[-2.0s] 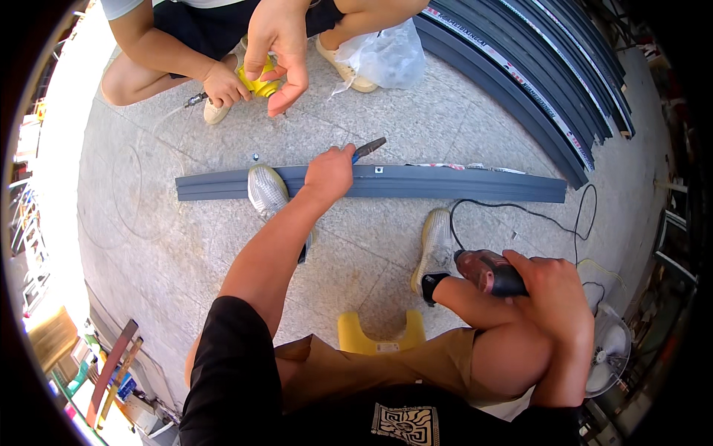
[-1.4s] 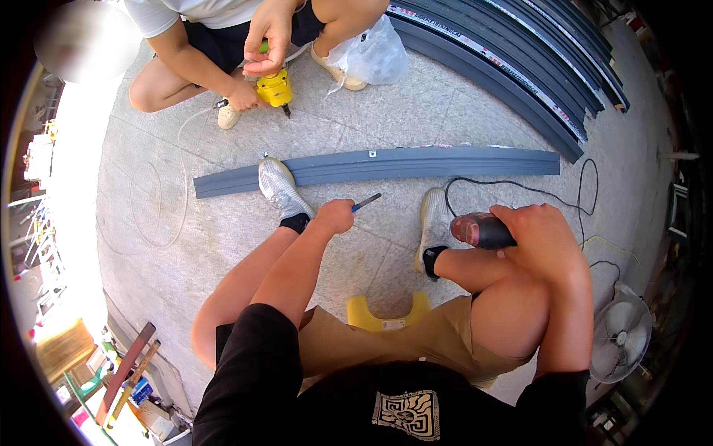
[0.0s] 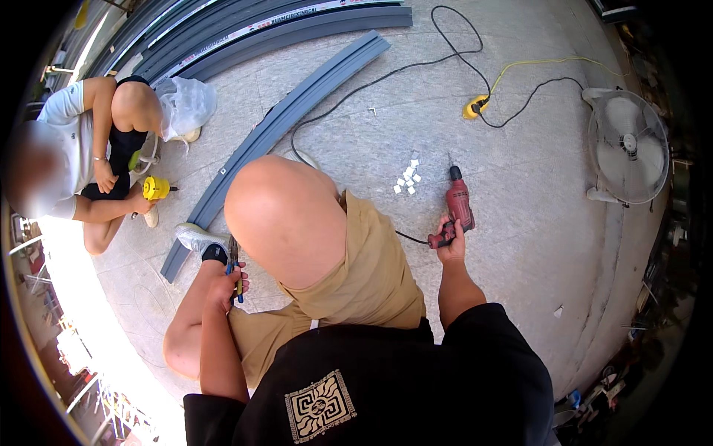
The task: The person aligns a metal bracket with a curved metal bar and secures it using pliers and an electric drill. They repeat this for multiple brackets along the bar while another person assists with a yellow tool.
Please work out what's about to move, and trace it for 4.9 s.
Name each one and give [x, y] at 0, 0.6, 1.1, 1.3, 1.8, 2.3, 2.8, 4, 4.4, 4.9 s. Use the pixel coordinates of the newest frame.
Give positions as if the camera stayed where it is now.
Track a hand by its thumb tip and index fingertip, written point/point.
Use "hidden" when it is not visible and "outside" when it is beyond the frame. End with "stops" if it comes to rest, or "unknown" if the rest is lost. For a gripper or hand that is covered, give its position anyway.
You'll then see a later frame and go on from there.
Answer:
blue and yellow pliers: [234, 265] [259, 262] [265, 264] [264, 253] [169, 202] [128, 253] [140, 261] [205, 254] [207, 253] [217, 255]
small metal angle bracket: [372, 110] [372, 110] [372, 110] [370, 125] [190, 146] [132, 268] [139, 278] [182, 216] [185, 223] [194, 229]
left hand: [237, 266]/[242, 264] [264, 263]/[268, 263] [269, 265]/[274, 266] [268, 256]/[274, 255] [193, 200]/[184, 189] [141, 248]/[134, 234] [143, 260]/[145, 242] [209, 267]/[207, 248] [215, 273]/[206, 251] [223, 277]/[214, 250]
right hand: [457, 217]/[451, 213] [423, 197]/[433, 198] [374, 134]/[386, 118] [366, 124]/[373, 122] [223, 133]/[215, 139] [149, 243]/[150, 254] [156, 261]/[157, 266] [175, 202]/[181, 198] [181, 210]/[186, 207] [190, 216]/[194, 210]

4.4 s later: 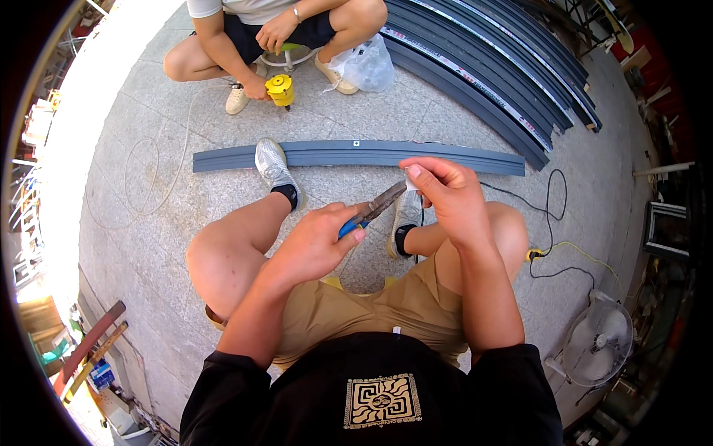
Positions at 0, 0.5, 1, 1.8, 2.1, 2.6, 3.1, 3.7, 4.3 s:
blue and yellow pliers: [370, 212] [369, 219] [373, 226] [371, 224] [364, 210] [365, 211] [362, 217] [360, 231] [363, 219]
small metal angle bracket: [410, 182] [407, 192] hidden hidden hidden [402, 178] [402, 186] [403, 197] [411, 189]
left hand: [363, 234]/[367, 208] [356, 241]/[367, 212] [359, 245]/[373, 217] [360, 240]/[368, 217] [363, 246]/[372, 223] [366, 224]/[372, 206] [361, 234]/[368, 217] [363, 252]/[364, 245] [366, 254]/[364, 220]
right hand: [411, 167]/[402, 165] [406, 178]/[403, 174] [404, 186]/[400, 180] [403, 188]/[400, 183] [400, 190]/[399, 183] [394, 183]/[395, 174] [395, 194]/[393, 185] [395, 208]/[392, 194] [400, 200]/[397, 182]

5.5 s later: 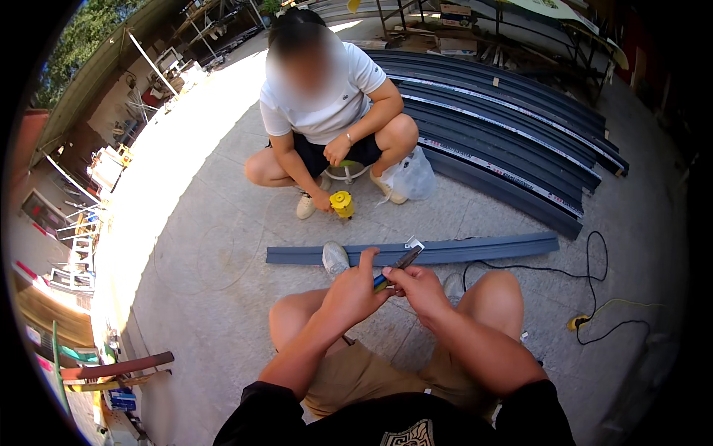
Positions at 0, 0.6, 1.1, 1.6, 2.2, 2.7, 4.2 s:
blue and yellow pliers: [394, 270] [417, 260] [395, 264] [341, 245] [305, 245] [301, 244] [307, 262]
small metal angle bracket: [416, 245] [447, 244] [426, 246] [367, 224] [318, 224] [312, 217] [323, 236]
curved gray metal bar: [428, 253] [428, 253] [428, 253] [428, 253] [409, 249] [408, 270] [408, 270]
left hand: [390, 290]/[377, 243] [389, 272]/[405, 247] [371, 281]/[378, 251] [341, 259]/[334, 247] [312, 260]/[304, 254] [311, 258]/[304, 252] [316, 279]/[310, 273]
right hand: [389, 264]/[388, 276] [413, 250]/[408, 264] [395, 276]/[388, 282] [478, 230]/[479, 218] [439, 267]/[434, 239] [440, 278]/[430, 256] [516, 325]/[526, 314]

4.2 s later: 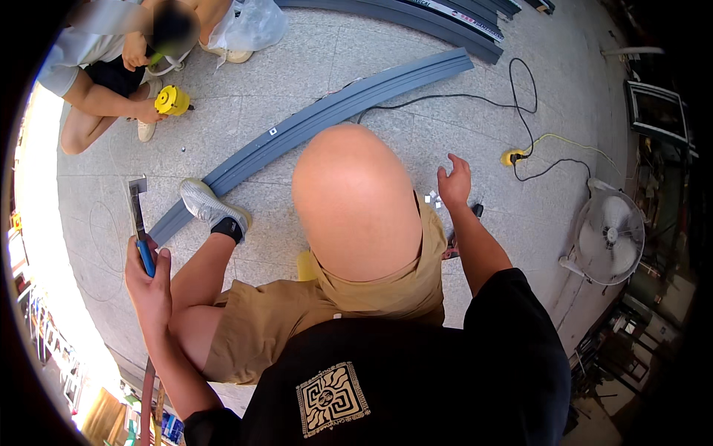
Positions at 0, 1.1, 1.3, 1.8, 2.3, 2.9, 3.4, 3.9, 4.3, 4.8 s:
blue and yellow pliers: [140, 232] [178, 193] [176, 188] [164, 185] [138, 195] [133, 218] [145, 212] [179, 171] [228, 145] [278, 167]
red electric drill: [470, 223] [464, 231] [467, 233] [532, 168] [658, 259] hidden [655, 71] hidden [241, 41] [270, 100]
small metal angle bracket: [138, 185] [186, 144] [186, 139] [167, 128] [124, 134] [118, 159] [138, 152] [211, 125] [249, 123] [295, 149]
left hand: [161, 245]/[152, 243] [191, 216]/[176, 213] [190, 213]/[175, 207] [182, 213]/[165, 205] [162, 226]/[143, 206] [158, 244]/[141, 234] [168, 237]/[157, 228] [178, 197]/[162, 184] [216, 167]/[210, 152] [265, 180]/[262, 168]
right hand: [442, 169]/[451, 155] [441, 238]/[443, 245] [443, 249]/[450, 247] [492, 190]/[492, 172] [628, 229]/[616, 190] [659, 290]/[655, 240] [597, 154]/[551, 88] unknown

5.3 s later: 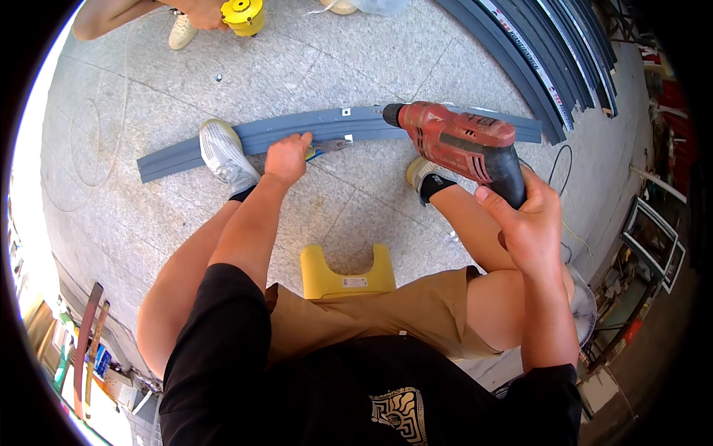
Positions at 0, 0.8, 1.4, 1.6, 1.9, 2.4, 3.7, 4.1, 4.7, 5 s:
red electric drill: [459, 143] [448, 165] [445, 171] [443, 172] [439, 172] [439, 173] [414, 145] [409, 145] [397, 149] [396, 148]
right hand: [481, 188]/[490, 179] [466, 205]/[476, 183] [466, 209]/[475, 186] [464, 210]/[474, 183] [463, 210]/[473, 182] [461, 210]/[472, 185] [431, 178]/[442, 167] [426, 176]/[436, 165] [418, 177]/[425, 159] [415, 177]/[422, 157]

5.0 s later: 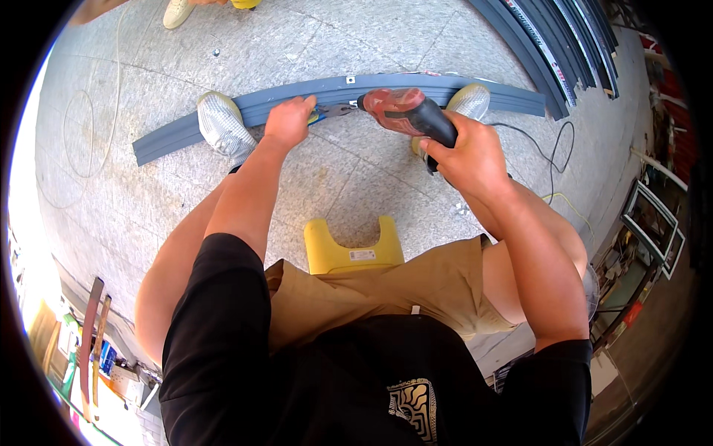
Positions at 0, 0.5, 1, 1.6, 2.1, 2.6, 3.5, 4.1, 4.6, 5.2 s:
red electric drill: [403, 111] [402, 113] [397, 114] [385, 101] [386, 108] [385, 117] [390, 115] [385, 110] [381, 100] [386, 103]
left hand: [300, 119]/[308, 106] [301, 116]/[308, 106] [300, 117]/[308, 107] [299, 113]/[305, 105] [303, 115]/[309, 107] [312, 112]/[315, 105] [313, 111]/[317, 104] [306, 112]/[312, 103] stops
right hand: [425, 140]/[430, 121] [425, 139]/[431, 119] [424, 138]/[432, 121] [419, 125]/[425, 115] [419, 139]/[422, 116] [422, 144]/[420, 111] [429, 141]/[426, 107] [425, 134]/[427, 107] [418, 123]/[424, 106] [424, 126]/[427, 108]

